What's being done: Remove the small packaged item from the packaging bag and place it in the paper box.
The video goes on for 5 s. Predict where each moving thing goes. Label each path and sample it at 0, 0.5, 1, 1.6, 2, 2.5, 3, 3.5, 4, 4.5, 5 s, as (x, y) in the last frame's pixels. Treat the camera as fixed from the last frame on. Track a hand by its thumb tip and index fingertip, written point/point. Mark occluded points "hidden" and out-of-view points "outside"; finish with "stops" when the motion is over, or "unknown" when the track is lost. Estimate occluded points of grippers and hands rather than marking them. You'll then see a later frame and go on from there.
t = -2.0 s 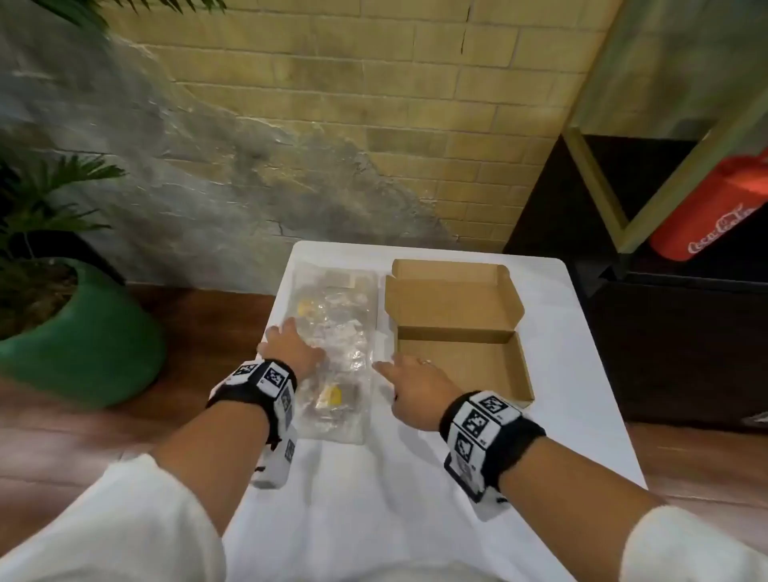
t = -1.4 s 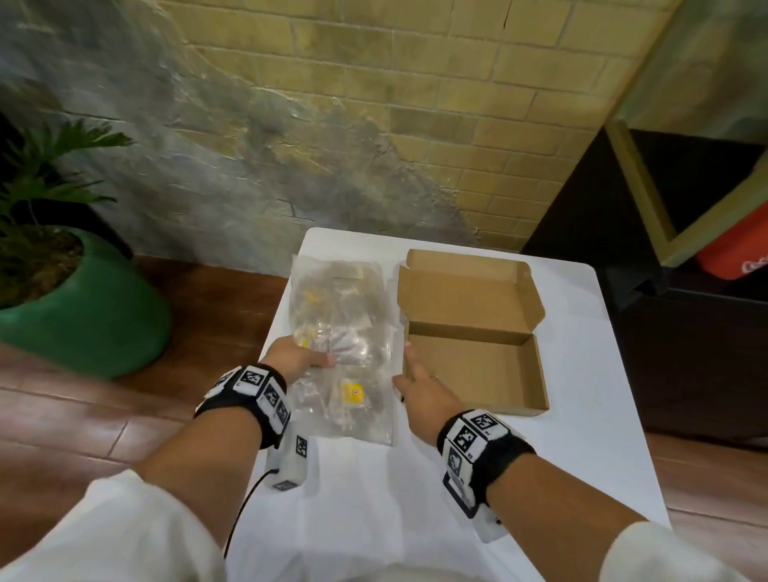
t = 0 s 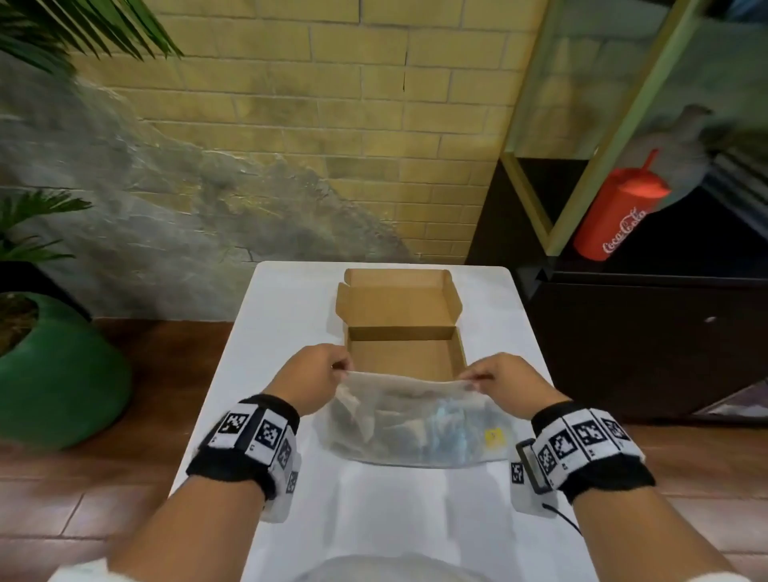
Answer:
translucent plastic packaging bag: (414, 420) (413, 400) (377, 403) (383, 403) (407, 405) (412, 411) (414, 410) (417, 415) (420, 400) (407, 417) (407, 418)
left hand: (342, 372)/(350, 383) (308, 347)/(325, 352) (306, 357)/(317, 337) (289, 363)/(310, 351) (290, 367)/(327, 364) (352, 376)/(349, 387) (362, 367)/(361, 371) (332, 383)/(338, 403) (346, 378)/(358, 349) (328, 374)/(325, 370) (321, 378)/(319, 383)
right hand: (471, 385)/(458, 386) (522, 364)/(506, 369) (346, 362)/(336, 339) (427, 358)/(417, 366) (533, 383)/(519, 387) (515, 371)/(510, 378) (503, 386)/(499, 369) (511, 368)/(504, 387) (486, 383)/(485, 361) (504, 386)/(488, 376) (501, 375)/(499, 388)

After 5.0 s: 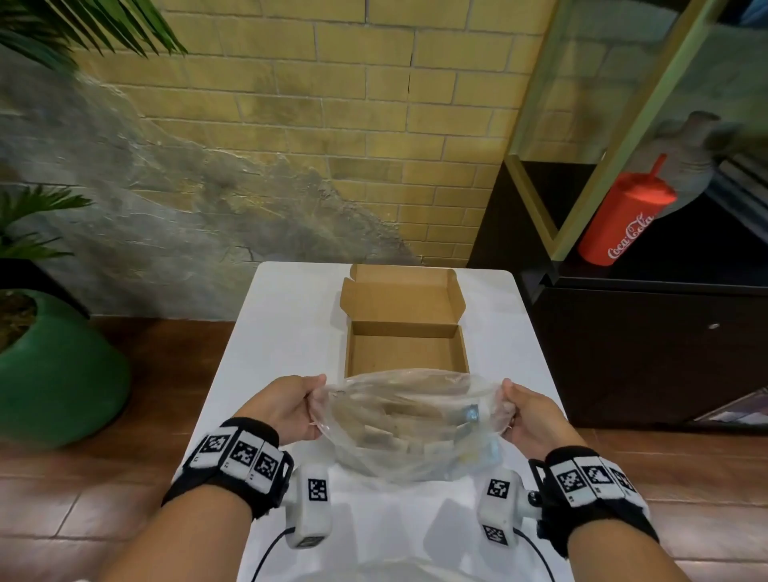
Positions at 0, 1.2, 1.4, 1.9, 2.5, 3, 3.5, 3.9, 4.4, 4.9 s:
translucent plastic packaging bag: (410, 424) (411, 432) (412, 440) (416, 446) (410, 448) (409, 446) (408, 449) (403, 463) (397, 465) (394, 451)
left hand: (323, 382)/(321, 387) (315, 385)/(313, 390) (324, 405)/(322, 395) (319, 388)/(320, 391) (320, 386)/(314, 387) (317, 401)/(319, 399) (305, 386)/(315, 392) (312, 402)/(308, 392) (292, 424)/(298, 403) (328, 390)/(334, 387)
right hand: (505, 380)/(503, 394) (518, 393)/(514, 383) (500, 410)/(502, 399) (504, 401)/(494, 399) (497, 417)/(501, 404) (490, 412)/(485, 414) (505, 422)/(500, 402) (495, 414)/(497, 410) (498, 434)/(496, 420) (461, 403)/(454, 388)

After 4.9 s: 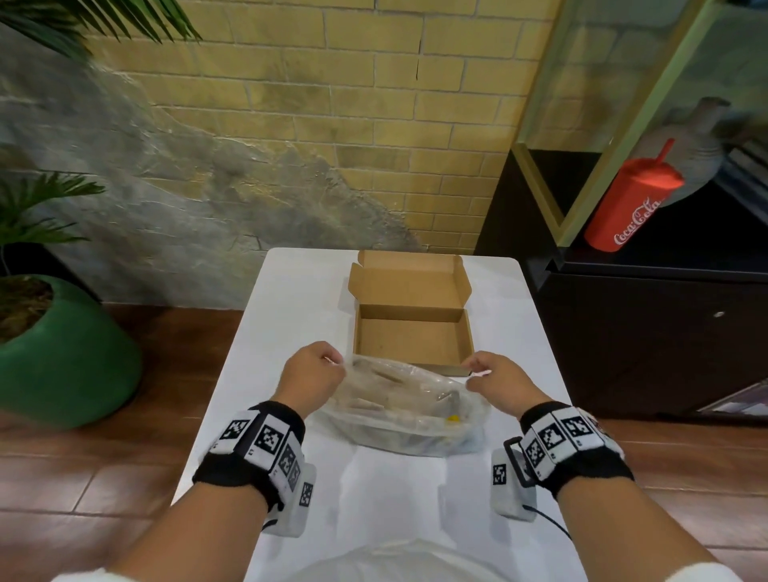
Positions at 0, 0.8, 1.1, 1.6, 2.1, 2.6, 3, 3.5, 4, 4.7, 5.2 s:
translucent plastic packaging bag: (406, 407) (366, 409) (302, 363) (297, 347) (298, 323) stops
open brown cardboard box: (412, 310) (412, 310) (412, 310) (410, 309) (406, 322) (410, 330) stops
bunch of clear yellow-label packets: hidden hidden hidden hidden hidden hidden (346, 308) (393, 314) (394, 327) (424, 319) (400, 310)
left hand: (338, 367)/(344, 363) (347, 413)/(351, 430) (251, 345)/(269, 350) (293, 382)/(294, 347) (286, 377)/(290, 356) (262, 335)/(281, 312) (314, 300)/(343, 279) (378, 300)/(370, 260) (380, 294)/(385, 287) (281, 364)/(285, 349) (373, 292)/(390, 298)
right hand: (467, 382)/(460, 368) (415, 392)/(386, 375) (368, 386)/(338, 356) (414, 389)/(398, 352) (428, 417)/(403, 373) (426, 423)/(401, 382) (392, 336)/(408, 289) (413, 315)/(414, 313) (401, 328)/(407, 329) (433, 322)/(432, 324) (421, 311)/(419, 309)

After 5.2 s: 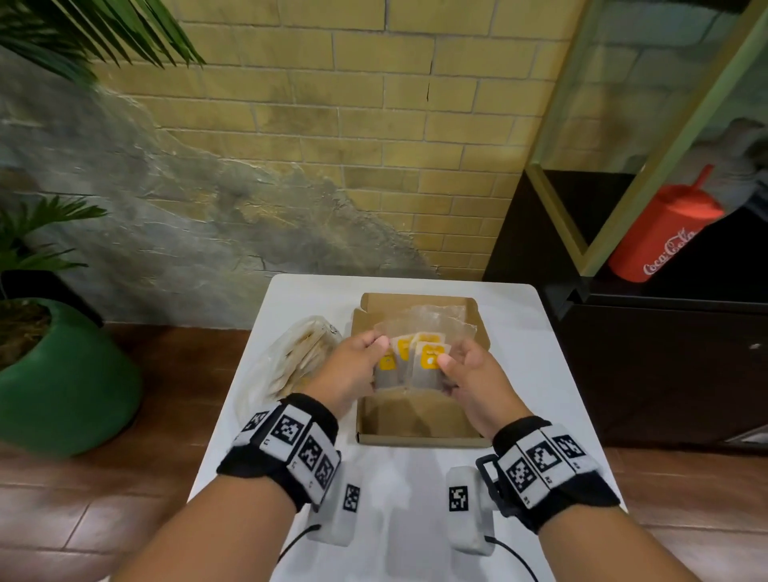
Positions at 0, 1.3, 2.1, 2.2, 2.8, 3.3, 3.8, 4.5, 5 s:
bunch of clear yellow-label packets: (415, 354) (430, 382) (429, 376) (430, 376) (427, 376) (418, 384) stops
left hand: (386, 336)/(405, 342) (396, 366)/(403, 372) (383, 355)/(391, 359) (383, 356)/(392, 360) (378, 355)/(386, 353) (375, 350)/(381, 345) (321, 369)/(320, 354) (307, 341)/(323, 335) (409, 326)/(396, 305)
right hand: (438, 356)/(437, 354) (458, 371)/(444, 374) (480, 361)/(463, 360) (480, 362)/(463, 362) (484, 364)/(471, 362) (477, 364)/(468, 349) (444, 445)/(419, 438) (436, 408)/(419, 396) (416, 356)/(416, 326)

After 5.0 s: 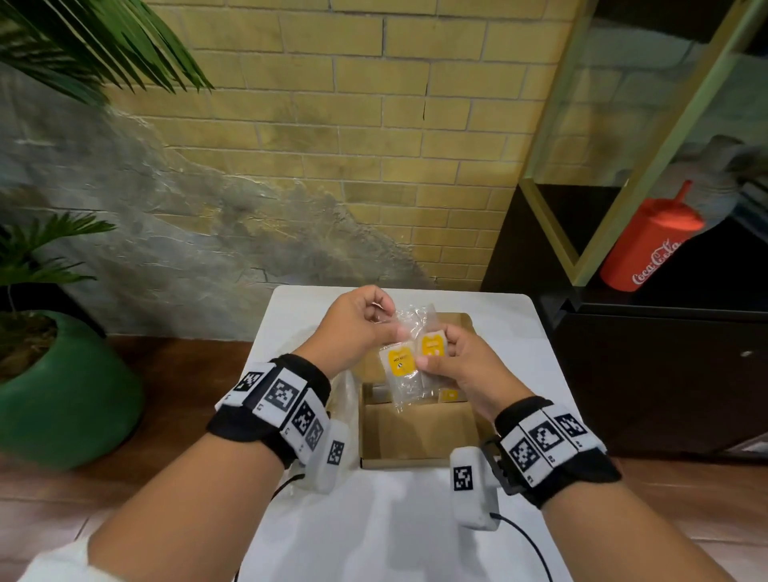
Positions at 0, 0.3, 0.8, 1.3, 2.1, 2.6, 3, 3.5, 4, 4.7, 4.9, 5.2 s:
bunch of clear yellow-label packets: (414, 356) (433, 346) (422, 343) (458, 336) (442, 367) (439, 366) (418, 365) (419, 416) (425, 422) (428, 427) (427, 410) (424, 402)
left hand: (406, 333)/(393, 314) (419, 354)/(418, 343) (412, 353)/(411, 332) (385, 352)/(377, 325) (317, 351)/(319, 348) (296, 329)/(306, 321) (387, 340)/(398, 333) (403, 422)/(405, 390) (398, 418)/(405, 419) (386, 410)/(398, 413) (379, 389)/(395, 389) (377, 383)/(391, 382)
right hand: (413, 362)/(413, 334) (432, 352)/(434, 334) (444, 332)/(431, 331) (462, 345)/(458, 335) (443, 379)/(450, 342) (440, 376)/(436, 367) (433, 375)/(429, 370) (434, 432)/(432, 421) (443, 423)/(446, 423) (471, 427)/(455, 430) (471, 403)/(456, 405) (476, 395)/(461, 395)

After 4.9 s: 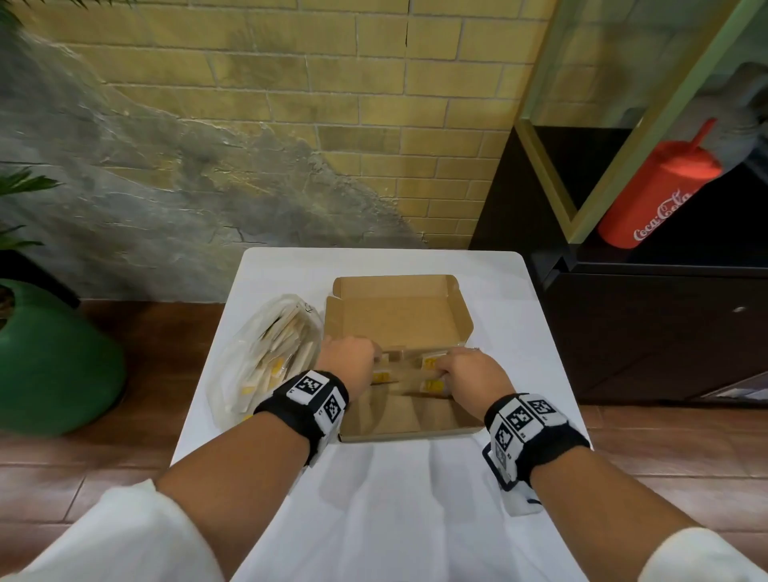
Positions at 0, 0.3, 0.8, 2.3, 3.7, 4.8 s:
bunch of clear yellow-label packets: hidden hidden hidden hidden (420, 295) (442, 321)
left hand: (357, 361)/(375, 359) (354, 355)/(370, 353) (344, 353)/(364, 343) (322, 330)/(322, 319) (378, 275)/(378, 263) (286, 366)/(290, 343)
right hand: (455, 373)/(439, 374) (461, 364)/(445, 364) (455, 356)/(459, 351) (433, 388)/(419, 374) (440, 307)/(436, 300) (444, 324)/(435, 317)

